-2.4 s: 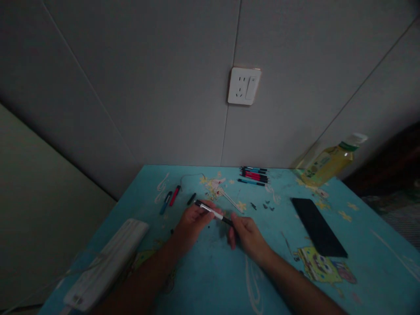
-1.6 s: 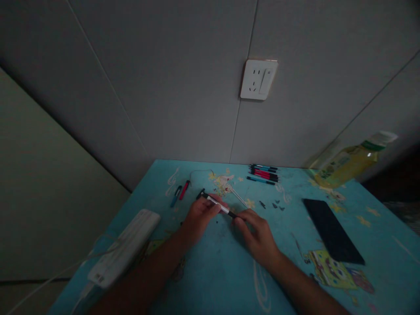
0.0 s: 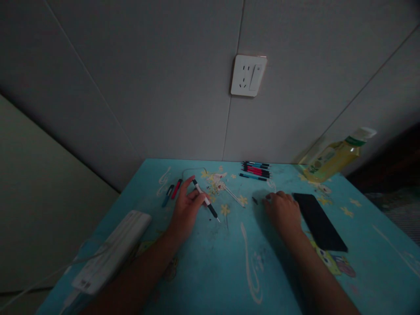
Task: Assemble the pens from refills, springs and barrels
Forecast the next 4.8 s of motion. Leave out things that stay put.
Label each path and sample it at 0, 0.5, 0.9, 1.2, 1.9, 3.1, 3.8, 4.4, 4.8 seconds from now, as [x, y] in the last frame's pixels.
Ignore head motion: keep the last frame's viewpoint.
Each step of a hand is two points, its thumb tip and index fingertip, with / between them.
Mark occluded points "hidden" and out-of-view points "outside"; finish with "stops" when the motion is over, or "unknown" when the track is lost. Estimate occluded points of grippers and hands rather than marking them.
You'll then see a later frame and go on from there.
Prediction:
small dark pen tip cone: hidden [254, 198] [234, 208] [232, 208] [230, 212] hidden hidden hidden [217, 231]
right hand: [267, 199]/[269, 199] [257, 196]/[254, 195] [236, 204]/[233, 206] [234, 207]/[233, 207] [229, 212]/[227, 211] [225, 220]/[226, 228] [223, 223]/[220, 241] [221, 222]/[215, 238] [230, 217]/[229, 227]

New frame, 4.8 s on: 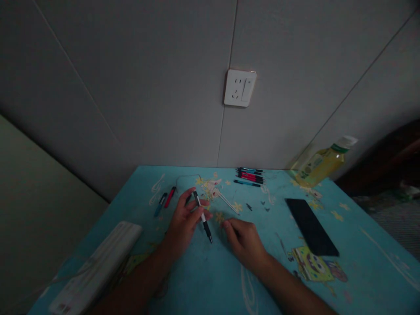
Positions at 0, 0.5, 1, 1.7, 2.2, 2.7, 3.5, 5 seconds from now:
white pen with black grip: [203, 216] [206, 221] [209, 226] [208, 226] [207, 216] [248, 180] stops
small dark pen tip cone: [211, 241] [209, 247] [209, 253] [210, 254] hidden hidden hidden hidden
left hand: [202, 207]/[195, 190] [208, 211]/[203, 193] [212, 214]/[208, 197] [211, 215]/[207, 197] [208, 213]/[198, 196] [211, 231]/[221, 224] [203, 216]/[207, 213] [184, 225]/[189, 223]
right hand: [225, 225]/[223, 236] [219, 235]/[222, 247] [218, 236]/[221, 247] [218, 238]/[221, 248] [216, 237]/[215, 236] [259, 186]/[258, 186] [250, 202]/[248, 201] [249, 211]/[242, 208]

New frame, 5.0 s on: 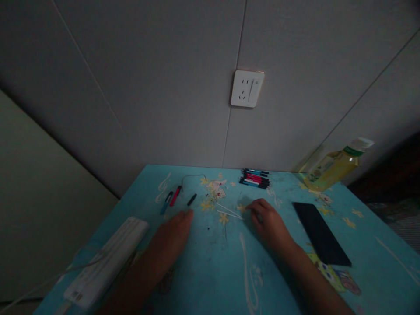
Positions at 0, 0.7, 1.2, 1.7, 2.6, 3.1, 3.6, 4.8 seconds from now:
black pen grip section: hidden [213, 217] [216, 220] [217, 227] stops
white pen refill: [230, 211] [226, 211] [227, 211] [236, 204] [223, 227] [226, 223] stops
left hand: [188, 223]/[193, 221] [215, 216]/[215, 207] [217, 221]/[218, 211] [218, 224]/[219, 218] [222, 230]/[223, 226] [218, 226]/[219, 229] stops
right hand: [254, 213]/[247, 210] [241, 219]/[237, 220] [242, 217]/[241, 220] [247, 211]/[242, 207] [233, 231]/[227, 230] [255, 212]/[255, 212] [248, 213]/[245, 215] [236, 226]/[230, 225]

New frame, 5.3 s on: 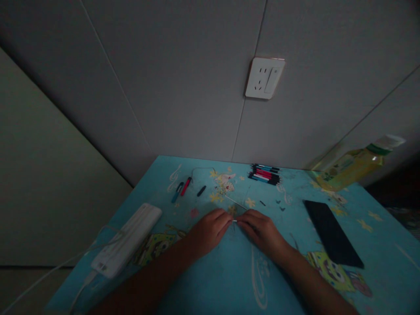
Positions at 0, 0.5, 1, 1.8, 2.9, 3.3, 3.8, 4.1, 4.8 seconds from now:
black pen grip section: [225, 221] [223, 222] [222, 222] [241, 208] [233, 219] [229, 214] [230, 215] [232, 217] [233, 219]
small dark pen tip cone: hidden hidden hidden hidden hidden [282, 206] [249, 209] [242, 215] [240, 220]
left hand: [231, 224]/[236, 224] [226, 226]/[240, 218] [213, 204]/[221, 196] [219, 214]/[230, 205] [229, 223]/[231, 220] [227, 218]/[231, 214] [229, 220]/[233, 216] [229, 222]/[233, 218] [230, 224]/[232, 220]
right hand: [241, 224]/[234, 223] [238, 225]/[236, 209] [229, 224]/[226, 221] [248, 212]/[245, 209] [239, 223]/[238, 211] [281, 207]/[284, 206] [255, 210]/[251, 209] [246, 217]/[242, 215] [240, 222]/[237, 220]

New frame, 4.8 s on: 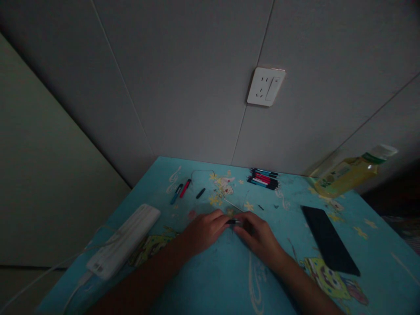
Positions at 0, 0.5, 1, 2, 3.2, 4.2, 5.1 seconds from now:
red pen barrel: [185, 188] [185, 188] [185, 188] [185, 188] [187, 185] [206, 202] [229, 207]
left hand: [229, 227]/[230, 223] [229, 228]/[231, 224] [231, 230]/[234, 225] [229, 222]/[229, 214] [188, 190]/[187, 189] [215, 204]/[219, 190] [222, 206]/[223, 203]
right hand: [238, 226]/[236, 223] [239, 226]/[237, 228] [241, 225]/[244, 238] [235, 232]/[232, 229] [240, 226]/[234, 224] [234, 187]/[234, 189] [245, 208]/[241, 207]

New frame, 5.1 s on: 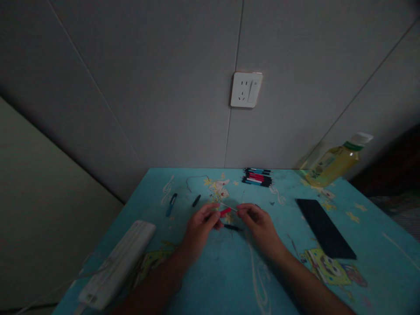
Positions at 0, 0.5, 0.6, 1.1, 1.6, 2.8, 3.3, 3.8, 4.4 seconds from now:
red pen barrel: [224, 213] [228, 216] [228, 218] [228, 217] [228, 219] [215, 207] [219, 221] [218, 216] [215, 214]
black pen grip section: [232, 227] [232, 227] [232, 227] [232, 227] [232, 227] [246, 213] [238, 217] stops
left hand: [219, 213]/[220, 209] [223, 217]/[228, 215] [224, 218]/[230, 216] [224, 219]/[227, 214] [225, 219]/[226, 218] [214, 209]/[213, 209] [223, 220]/[222, 219] [220, 215]/[219, 214] [217, 211]/[218, 213]
right hand: [241, 211]/[237, 211] [242, 214]/[239, 209] [240, 215]/[238, 211] [241, 216]/[239, 215] [240, 219]/[233, 213] [243, 214]/[235, 208] [240, 221]/[230, 211] [234, 220]/[234, 211] [234, 222]/[232, 212]

